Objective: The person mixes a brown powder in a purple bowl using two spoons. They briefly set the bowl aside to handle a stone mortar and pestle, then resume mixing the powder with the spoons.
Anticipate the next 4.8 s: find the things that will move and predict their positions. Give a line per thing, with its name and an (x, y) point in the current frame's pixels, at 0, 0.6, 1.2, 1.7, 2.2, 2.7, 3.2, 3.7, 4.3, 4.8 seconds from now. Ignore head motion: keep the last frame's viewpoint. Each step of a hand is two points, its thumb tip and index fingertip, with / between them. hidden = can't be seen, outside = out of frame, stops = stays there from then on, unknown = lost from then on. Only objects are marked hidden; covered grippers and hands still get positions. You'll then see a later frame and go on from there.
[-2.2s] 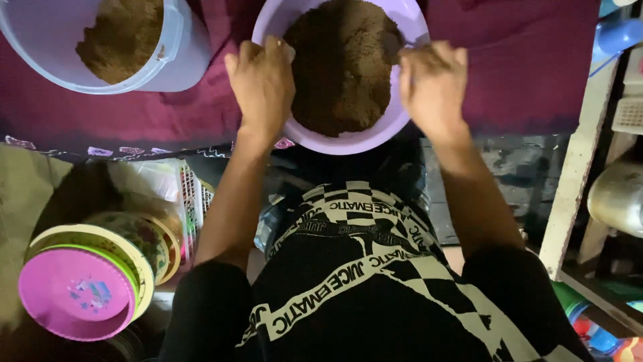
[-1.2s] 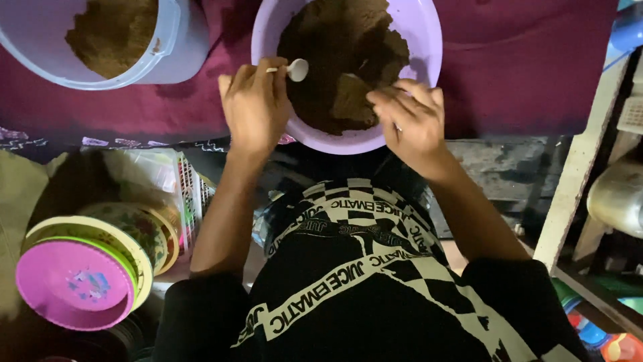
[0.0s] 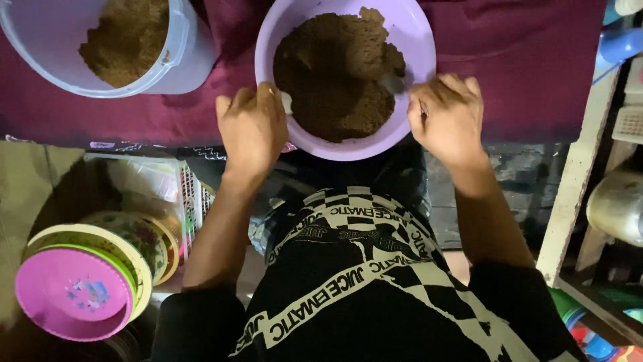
white plastic spoon: (279, 98) (267, 59) (270, 70) (274, 56) (319, 44) (302, 89) (276, 86) (278, 80) (260, 85) (263, 80)
metal spoon: (406, 90) (379, 122) (382, 101) (383, 95) (409, 46) (378, 98) (380, 50) (383, 73) (334, 52) (343, 80)
left hand: (273, 93)/(273, 92) (261, 56)/(262, 66) (262, 68)/(265, 71) (271, 60)/(269, 60) (318, 47)/(314, 49) (297, 86)/(296, 89) (271, 84)/(272, 85) (273, 84)/(273, 85) (251, 83)/(255, 83) (254, 80)/(255, 79)
right hand: (413, 92)/(407, 91) (386, 108)/(381, 114) (400, 91)/(389, 107) (391, 95)/(391, 99) (412, 51)/(404, 38) (382, 108)/(377, 101) (394, 62)/(382, 59) (402, 82)/(385, 79) (343, 44)/(331, 51) (344, 77)/(335, 79)

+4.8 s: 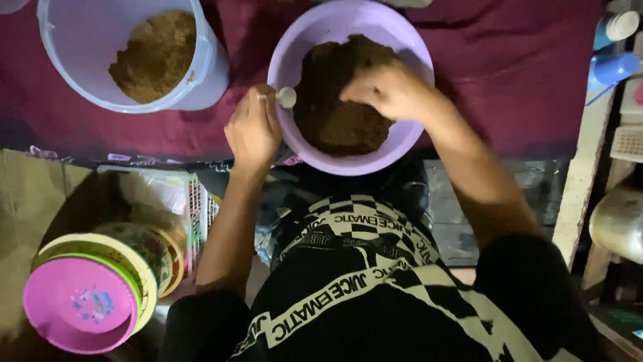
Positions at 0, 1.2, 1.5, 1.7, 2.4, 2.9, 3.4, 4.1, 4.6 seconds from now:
white plastic spoon: (275, 97) (303, 118) (324, 99) (309, 68) (312, 126) (299, 110) (318, 95) (332, 88) (330, 68)
metal spoon: (350, 97) (395, 120) (382, 103) (403, 48) (369, 137) (411, 94) (389, 102) (388, 101) (386, 77)
left hand: (267, 96)/(268, 95) (301, 119)/(301, 122) (313, 103)/(323, 105) (299, 74)/(309, 71) (308, 122)/(307, 127) (297, 108)/(296, 111) (314, 93)/(316, 99) (328, 91)/(329, 93) (315, 70)/(331, 62)
right hand: (350, 93)/(342, 96) (408, 135)/(395, 135) (390, 108)/(380, 107) (413, 64)/(402, 63) (378, 142)/(371, 143) (408, 103)/(405, 103) (400, 114)/(390, 111) (398, 116)/(388, 111) (402, 77)/(392, 81)

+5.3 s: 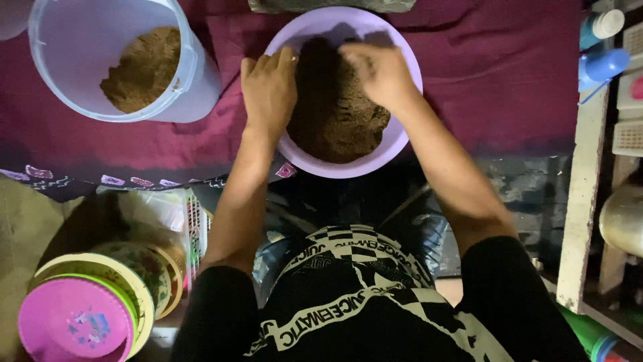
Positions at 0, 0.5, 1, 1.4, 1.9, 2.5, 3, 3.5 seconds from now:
purple plastic bowl: (340, 93) (340, 93) (340, 93) (340, 93) (336, 90) (456, 86) (501, 80) (499, 80)
white plastic spoon: (294, 58) (319, 113) (304, 97) (288, 98) (275, 94) (383, 77) (439, 55) (440, 54)
metal spoon: (356, 58) (363, 131) (364, 107) (391, 84) (399, 87) (521, 92) (558, 95) (553, 97)
left hand: (293, 60)/(289, 66) (312, 117)/(313, 119) (299, 99)/(299, 104) (282, 100)/(289, 100) (268, 98)/(261, 89) (380, 78)/(378, 71) (441, 51)/(429, 45) (440, 45)/(428, 42)
right hand: (353, 60)/(343, 56) (370, 132)/(363, 134) (376, 113)/(369, 111) (407, 87)/(398, 96) (406, 91)/(424, 63) (538, 93)/(542, 72) (573, 95)/(584, 80) (564, 97)/(581, 82)

